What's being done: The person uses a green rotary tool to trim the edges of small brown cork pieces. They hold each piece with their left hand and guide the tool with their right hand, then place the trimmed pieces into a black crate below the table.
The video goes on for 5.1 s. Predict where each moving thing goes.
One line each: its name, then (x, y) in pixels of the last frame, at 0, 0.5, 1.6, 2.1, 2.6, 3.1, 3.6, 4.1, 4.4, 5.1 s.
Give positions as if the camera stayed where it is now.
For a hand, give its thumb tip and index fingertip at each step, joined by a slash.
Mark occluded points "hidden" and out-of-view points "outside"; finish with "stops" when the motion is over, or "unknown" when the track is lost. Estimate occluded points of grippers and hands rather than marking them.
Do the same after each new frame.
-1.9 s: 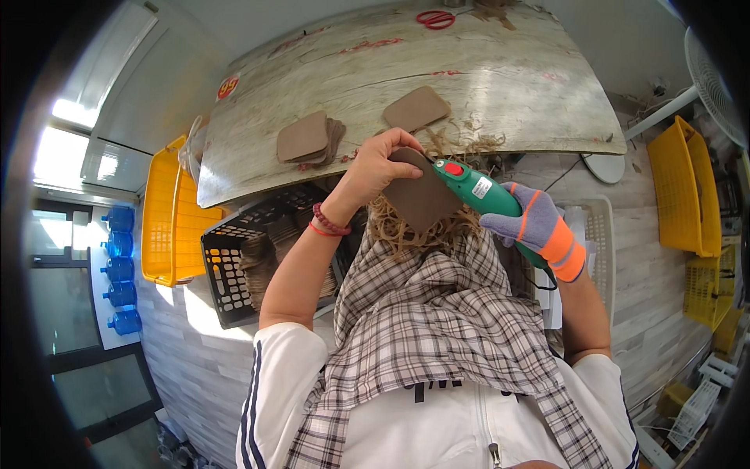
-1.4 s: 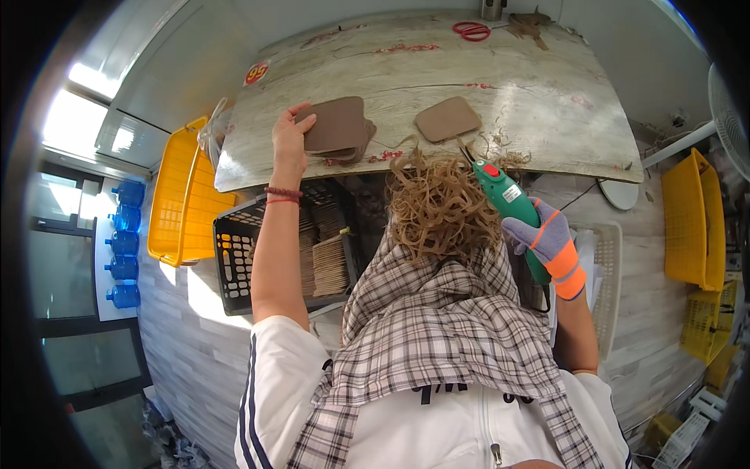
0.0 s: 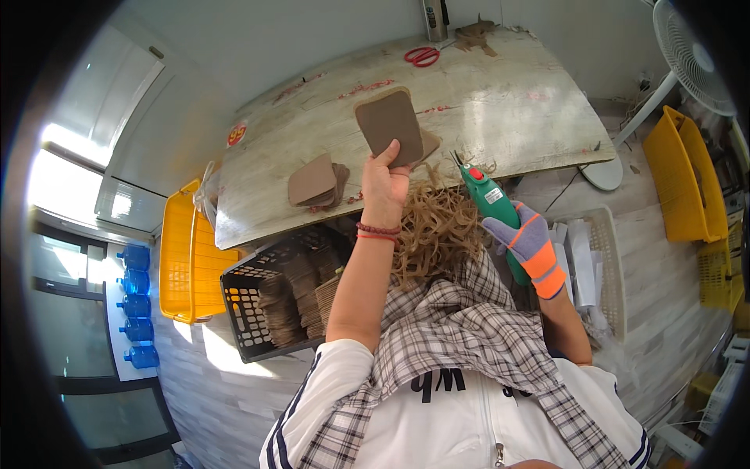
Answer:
green electric cutting tool: (492, 203) (475, 187) (485, 196) (467, 202) (457, 218) (441, 225) (461, 210) (488, 213) (494, 208) (477, 185)
brown cork piece: (389, 127) (383, 123) (384, 175) (394, 206) (354, 218) (370, 237) (302, 184) stops
brown cork piece: (428, 144) (428, 144) (428, 144) (428, 144) (428, 144) (428, 144) (428, 144) (409, 148) (404, 145) (397, 124)
left hand: (394, 142)/(387, 132) (393, 138)/(384, 130) (381, 190)/(379, 170) (388, 215)/(393, 195) (352, 203)/(348, 194) (376, 218)/(377, 209) (302, 176)/(297, 167) (403, 162)/(381, 144) (401, 152)/(388, 146) (404, 136)/(389, 126)
right hand: (484, 222)/(494, 212) (464, 212)/(478, 199) (484, 226)/(492, 207) (467, 233)/(477, 215) (461, 247)/(468, 229) (445, 255)/(455, 237) (459, 233)/(467, 218) (487, 234)/(496, 224) (491, 228)/(500, 218) (471, 207)/(481, 202)

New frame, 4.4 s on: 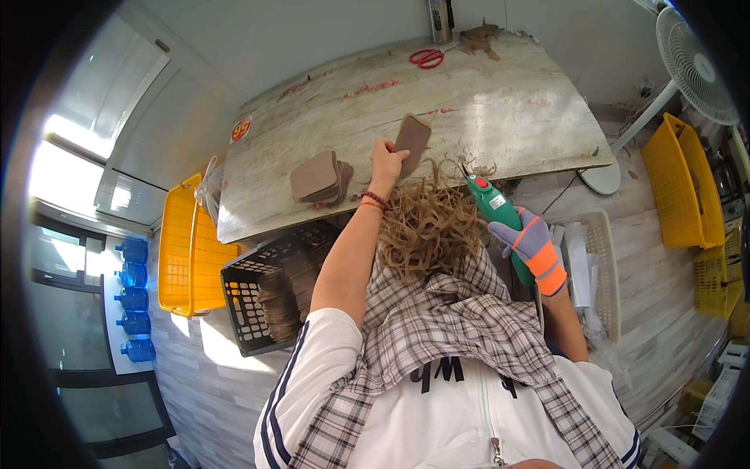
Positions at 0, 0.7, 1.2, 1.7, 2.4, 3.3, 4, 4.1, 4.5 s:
green electric cutting tool: (496, 208) (481, 184) (494, 168) (508, 191) (489, 200) (467, 218) (481, 212) (487, 212) (497, 218)
brown cork piece: (411, 144) (402, 126) (430, 146) (420, 164) (407, 200) (391, 218) (312, 190) (304, 182) hidden
left hand: (408, 150)/(396, 144) (413, 135)/(399, 125) (442, 158)/(431, 141) (417, 178)/(418, 152) (401, 203)/(409, 183) (400, 202)/(398, 192) (318, 180)/(316, 167) (302, 174)/(299, 164) (323, 183)/(323, 155)
right hand: (492, 226)/(500, 217) (475, 205)/(484, 200) (485, 189)/(495, 186) (505, 216)/(512, 204) (489, 225)/(494, 213) (469, 246)/(479, 230) (480, 236)/(486, 224) (486, 235)/(493, 224) (493, 240)/(502, 230)

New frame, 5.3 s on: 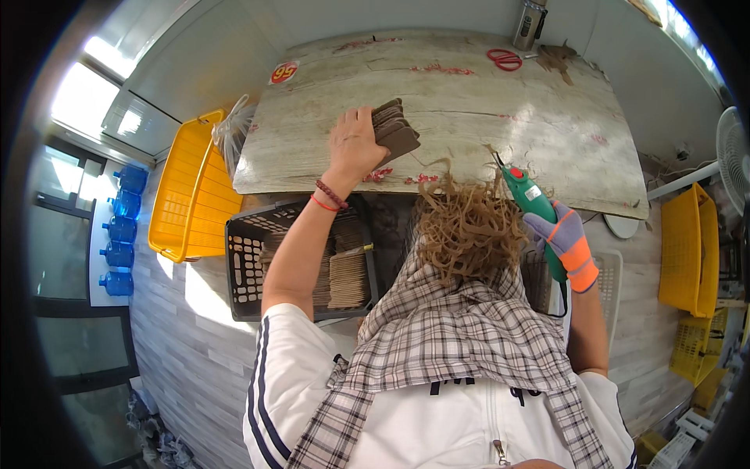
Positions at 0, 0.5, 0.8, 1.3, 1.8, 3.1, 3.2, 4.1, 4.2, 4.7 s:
green electric cutting tool: (531, 197) (478, 136) (461, 129) (496, 119) (604, 205) (594, 220) (595, 216) (600, 225) (598, 223) (602, 231)
stack of brown cork pieces: (388, 131) (408, 137) (402, 139) (374, 133) (310, 242) (345, 227) (342, 224) (346, 241) stops
stack of brown cork pieces: hidden hidden hidden hidden (271, 253) (271, 253) (271, 253) (277, 240) stops
left hand: (388, 152)/(373, 113) (402, 161)/(383, 116) (402, 160)/(383, 119) (378, 149)/(357, 119) (314, 253)/(302, 230) (362, 235)/(361, 220) (363, 233)/(362, 220) (279, 237)/(266, 258) (281, 233)/(263, 257) (280, 233)/(258, 257)
right hand: (526, 215)/(533, 209) (463, 148)/(480, 149) (443, 142)/(465, 145) (491, 135)/(502, 135) (600, 214)/(601, 219) (593, 232)/(595, 237) (594, 231)/(596, 236) (600, 234)/(601, 243) (598, 234)/(600, 244) (605, 239)/(601, 246)

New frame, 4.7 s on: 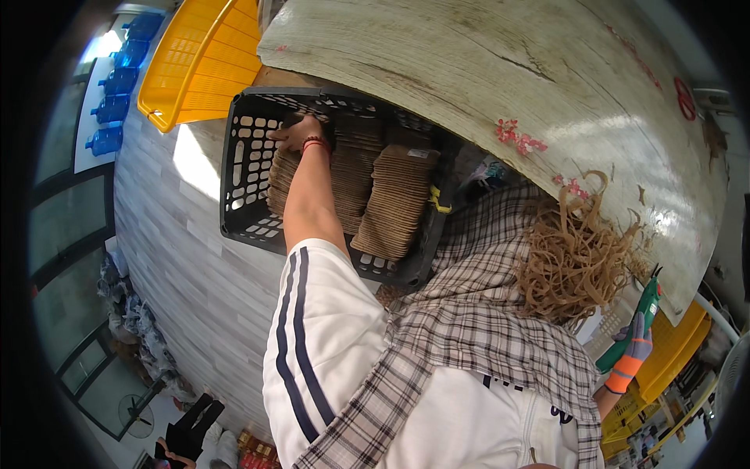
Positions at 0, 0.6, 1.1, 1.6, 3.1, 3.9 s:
green electric cutting tool: (646, 308) (647, 305) (646, 309) (646, 326) (623, 282) (648, 301)
stack of brown cork pieces: (300, 127) (294, 135) (242, 131) (622, 137) (667, 222) (667, 222)
brown cork piece: hidden hidden hidden hidden (631, 113) (681, 209)
left hand: (307, 113)/(269, 138) (293, 141)/(271, 142) (256, 142)/(176, 119) (560, 118)/(605, 100) (621, 115)/(610, 96) (674, 228)/(676, 197)
right hand: (643, 318)/(636, 318) (642, 315)/(636, 318) (634, 320)/(633, 319) (635, 332)/(633, 331) (610, 293)/(620, 283) (633, 314)/(634, 301)

